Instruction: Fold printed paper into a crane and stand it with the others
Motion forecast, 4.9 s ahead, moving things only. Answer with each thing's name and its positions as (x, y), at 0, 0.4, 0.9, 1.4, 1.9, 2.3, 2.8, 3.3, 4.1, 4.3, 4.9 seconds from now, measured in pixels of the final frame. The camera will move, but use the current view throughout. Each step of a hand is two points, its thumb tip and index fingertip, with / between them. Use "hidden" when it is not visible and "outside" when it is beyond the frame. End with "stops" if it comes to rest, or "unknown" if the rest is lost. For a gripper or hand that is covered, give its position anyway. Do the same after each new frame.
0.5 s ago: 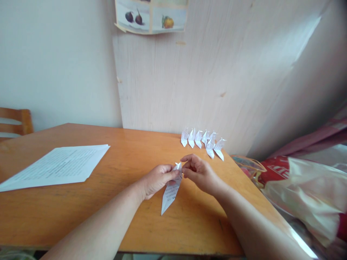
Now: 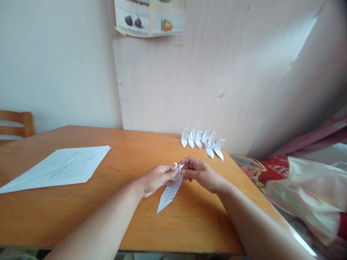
right hand: (182, 173)/(181, 167) (181, 175)/(179, 172) (180, 176)/(178, 168) (184, 173)/(182, 169) (186, 175)/(183, 171) (185, 176)/(181, 173) (186, 173)/(183, 174) (186, 172)/(184, 174) (185, 173)/(185, 176) (185, 173)/(185, 177) (186, 171)/(187, 175)

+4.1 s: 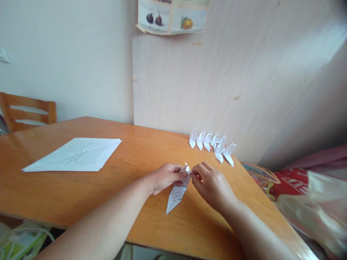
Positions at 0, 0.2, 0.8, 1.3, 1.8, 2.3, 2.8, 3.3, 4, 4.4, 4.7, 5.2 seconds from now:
right hand: (194, 174)/(193, 177) (194, 174)/(193, 178) (194, 171)/(195, 176) (195, 173)/(194, 176) (193, 175)/(192, 179) (200, 173)/(194, 169) (191, 173)/(189, 171) (195, 171)/(193, 173) (193, 174)/(187, 172) (196, 171)/(191, 170) (198, 169)/(195, 167) (194, 165)/(194, 174)

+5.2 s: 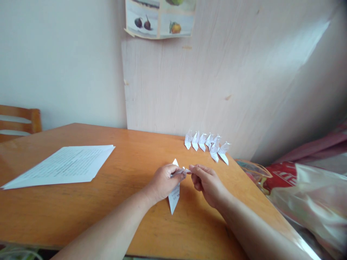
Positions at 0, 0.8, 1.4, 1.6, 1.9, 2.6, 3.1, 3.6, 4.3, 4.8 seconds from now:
left hand: (188, 174)/(183, 180) (187, 176)/(186, 178) (186, 176)/(184, 178) (186, 175)/(184, 179) (186, 175)/(184, 180) (185, 174)/(183, 179) (184, 173)/(184, 175) (186, 173)/(185, 173) stops

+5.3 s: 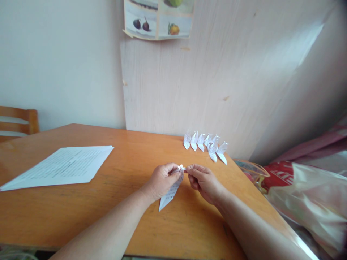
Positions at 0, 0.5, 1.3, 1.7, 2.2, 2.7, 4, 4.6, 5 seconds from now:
right hand: (186, 168)/(189, 175) (187, 170)/(189, 175) (189, 167)/(187, 172) (189, 168)/(189, 172) (184, 169)/(189, 176) (189, 168)/(192, 173) (185, 171)/(179, 162) (186, 173)/(183, 170) (188, 173)/(187, 174)

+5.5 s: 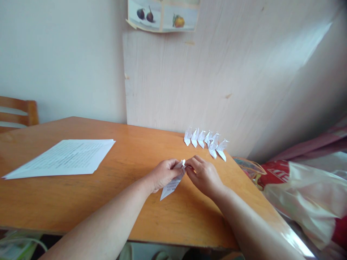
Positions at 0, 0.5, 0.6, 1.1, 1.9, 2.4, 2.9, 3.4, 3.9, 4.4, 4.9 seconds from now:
left hand: (188, 169)/(181, 173) (186, 164)/(179, 172) (186, 164)/(179, 172) (187, 165)/(181, 173) (185, 164)/(179, 170) (185, 164)/(180, 170) (186, 165)/(180, 170) (185, 164)/(182, 168) (186, 164)/(182, 168) (185, 164)/(183, 168) (185, 164)/(184, 164)

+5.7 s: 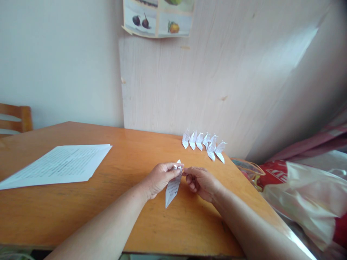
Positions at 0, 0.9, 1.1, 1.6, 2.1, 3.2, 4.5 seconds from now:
left hand: (184, 171)/(186, 171) (181, 170)/(178, 171) stops

